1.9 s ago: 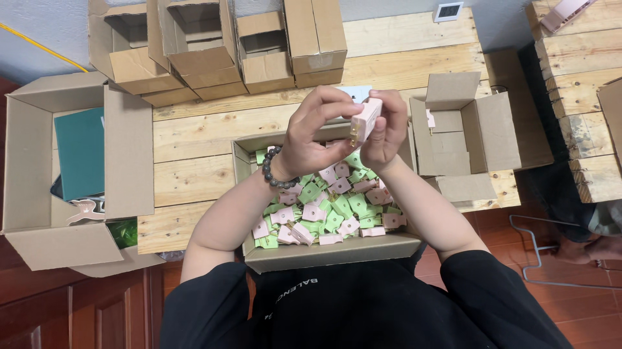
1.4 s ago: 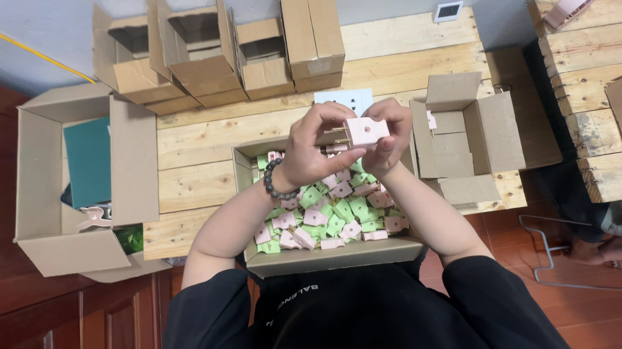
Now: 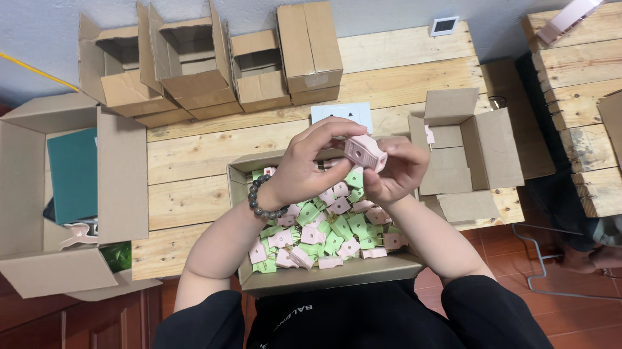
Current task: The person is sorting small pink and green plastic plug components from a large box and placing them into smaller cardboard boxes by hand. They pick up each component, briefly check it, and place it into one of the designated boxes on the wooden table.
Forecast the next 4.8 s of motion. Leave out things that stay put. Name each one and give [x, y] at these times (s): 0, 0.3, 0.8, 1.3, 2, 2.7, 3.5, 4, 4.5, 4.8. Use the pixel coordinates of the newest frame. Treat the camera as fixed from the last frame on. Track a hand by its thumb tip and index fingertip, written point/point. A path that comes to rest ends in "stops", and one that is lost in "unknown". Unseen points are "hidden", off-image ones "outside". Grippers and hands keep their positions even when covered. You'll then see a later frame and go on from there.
pink two-pin plug: [364, 153] [373, 160] [370, 141] [369, 136] [365, 147] [361, 140] [348, 121] [325, 108] hidden hidden
left hand: [353, 158]/[364, 129] [365, 176]/[372, 143] [355, 158]/[363, 135] [357, 153]/[357, 127] [358, 152]/[364, 129] [358, 156]/[357, 121] [346, 140]/[341, 107] [328, 112]/[315, 111] [335, 94]/[340, 101] [333, 101]/[339, 106]
right hand: [367, 169]/[392, 150] [385, 175]/[398, 155] [383, 148]/[392, 130] [387, 138]/[381, 119] [360, 166]/[375, 125] [372, 160]/[381, 126] [365, 129]/[367, 101] [356, 158]/[354, 123] [359, 150]/[357, 128] [359, 152]/[357, 131]

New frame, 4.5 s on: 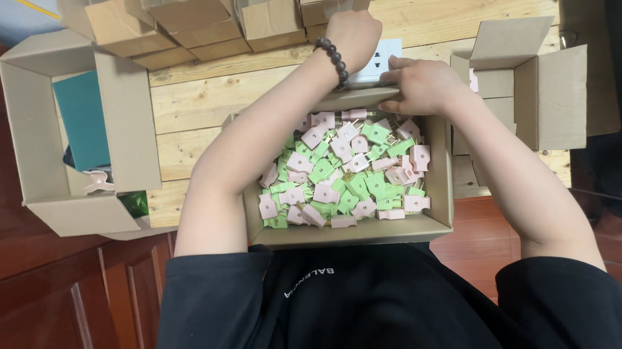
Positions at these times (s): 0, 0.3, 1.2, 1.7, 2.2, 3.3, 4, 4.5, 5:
pink two-pin plug: hidden hidden [364, 51] hidden hidden [391, 117] [489, 83] [484, 83] [471, 96]
left hand: [359, 36]/[364, 44] [356, 45]/[363, 51] [353, 49]/[356, 54] [376, 58]/[383, 38] [376, 57]/[378, 55] [381, 123]/[393, 68] [373, 122]/[385, 110] [369, 126]/[379, 120] [367, 131]/[376, 126]
right hand: [382, 108]/[382, 80] [382, 110]/[382, 84] [388, 110]/[383, 84] [386, 110]/[385, 87] [384, 110]/[383, 79] [394, 111]/[399, 93] [492, 89]/[493, 102] [484, 82]/[498, 82] [397, 129]/[397, 118]

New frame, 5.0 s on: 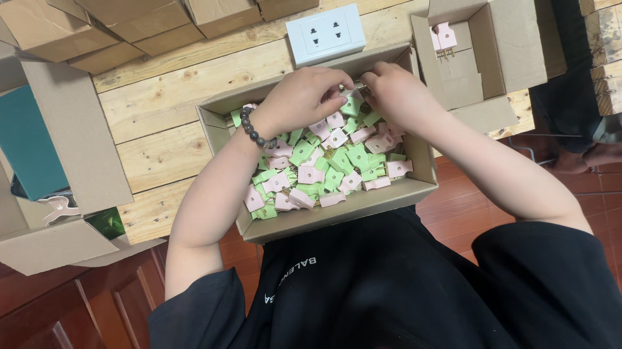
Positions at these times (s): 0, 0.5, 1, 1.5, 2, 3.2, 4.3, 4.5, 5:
pink two-pin plug: hidden hidden [312, 64] outside [343, 29] [345, 23] [349, 19] [343, 21] [338, 22]
left hand: [342, 97]/[351, 91] [349, 106]/[355, 99] [315, 35]/[322, 12] [322, 27]/outside [331, 52]/outside [326, 48]/outside [334, 47]/outside [312, 23]/outside [332, 49]/outside
right hand: [370, 95]/[369, 84] [375, 92]/[379, 93] [311, 88]/[301, 58] [346, 18]/outside [384, 58]/outside [389, 37]/[338, 6] [392, 36]/[346, 6] [372, 49]/outside [378, 42]/[341, 4]

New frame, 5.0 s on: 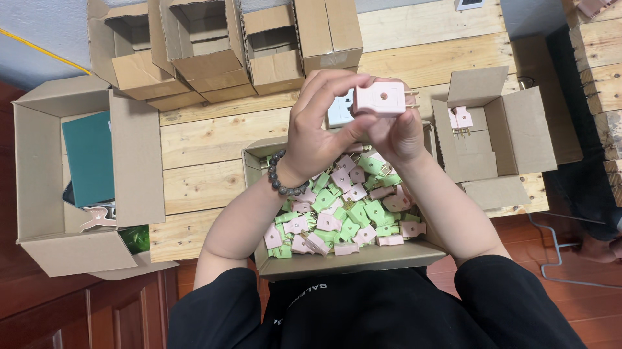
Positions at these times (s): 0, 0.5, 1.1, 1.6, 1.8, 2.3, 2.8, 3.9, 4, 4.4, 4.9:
pink two-pin plug: [380, 99] [375, 99] [367, 104] [379, 103] [380, 105] [385, 109] [373, 110] [368, 99] [359, 82] [348, 95] [352, 90]
left hand: [376, 121]/[367, 77] [375, 119]/[366, 75] [369, 121]/[358, 85] [377, 114]/[367, 84] [382, 126]/[362, 80] [384, 120]/[383, 87] [381, 131]/[365, 88] [377, 115]/[368, 75] [375, 102]/[359, 65] [356, 105]/[343, 101] [349, 83]/[352, 88]
right hand: [410, 116]/[382, 84] [394, 117]/[372, 79] [388, 121]/[383, 74] [395, 122]/[413, 78] [398, 116]/[401, 84] [393, 123]/[409, 98] [391, 119]/[391, 89] [362, 106]/[368, 81] [369, 84]/[365, 65] [371, 144]/[372, 107] [380, 140]/[376, 115]

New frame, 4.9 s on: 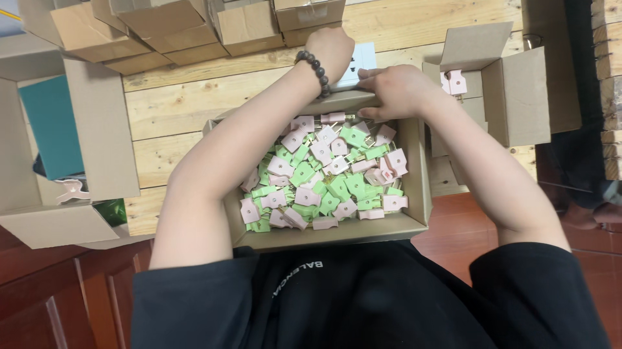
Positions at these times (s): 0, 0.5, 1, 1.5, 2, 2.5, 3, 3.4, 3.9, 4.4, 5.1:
pink two-pin plug: [332, 60] [338, 53] [343, 50] [349, 47] [355, 44] [333, 88] [352, 116] [460, 80] [481, 84] [472, 85] [464, 98]
left hand: [331, 49]/[335, 55] [338, 70]/[330, 53] [347, 58]/[358, 63] [355, 62]/[360, 60] [355, 67]/[348, 58] [337, 101]/[338, 72] [354, 132]/[352, 106] [353, 135]/[363, 113] [351, 130]/[360, 114] [350, 129]/[357, 119] [348, 129]/[353, 126]
right hand: [361, 116]/[360, 87] [361, 118]/[363, 93] [359, 119]/[364, 93] [360, 119]/[362, 94] [360, 118]/[364, 90] [348, 117]/[354, 64] [354, 131]/[364, 109] [450, 99]/[466, 85] [477, 96]/[486, 96] [472, 104]/[475, 99] [389, 132]/[384, 135]

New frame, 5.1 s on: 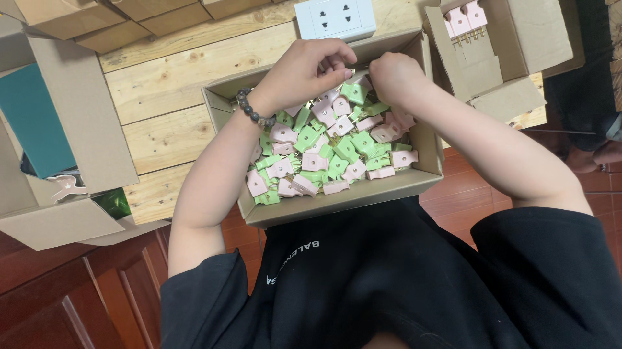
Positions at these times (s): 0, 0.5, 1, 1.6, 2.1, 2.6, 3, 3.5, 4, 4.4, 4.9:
pink two-pin plug: hidden hidden [353, 45] [356, 31] [368, 54] [376, 61] [373, 57] [362, 53] [355, 66] [364, 58] [373, 42]
left hand: [349, 70]/[354, 67] [348, 77]/[353, 73] [339, 45]/[345, 19] [359, 61]/[346, 1] [351, 79]/[343, 30] [359, 100]/[341, 46] [357, 62]/[355, 21] [357, 84]/[346, 33] [357, 97]/[334, 37] [357, 77]/[341, 22] [358, 60]/[360, 18]
right hand: [389, 81]/[384, 85] [384, 84]/[382, 83] [348, 67]/[356, 26] [363, 49]/[400, 45] [376, 75]/[445, 11] [402, 77]/[392, 39] [382, 78]/[395, 45] [382, 64]/[366, 23] [379, 84]/[366, 62] [406, 68]/[379, 64] [416, 30]/[381, 64]

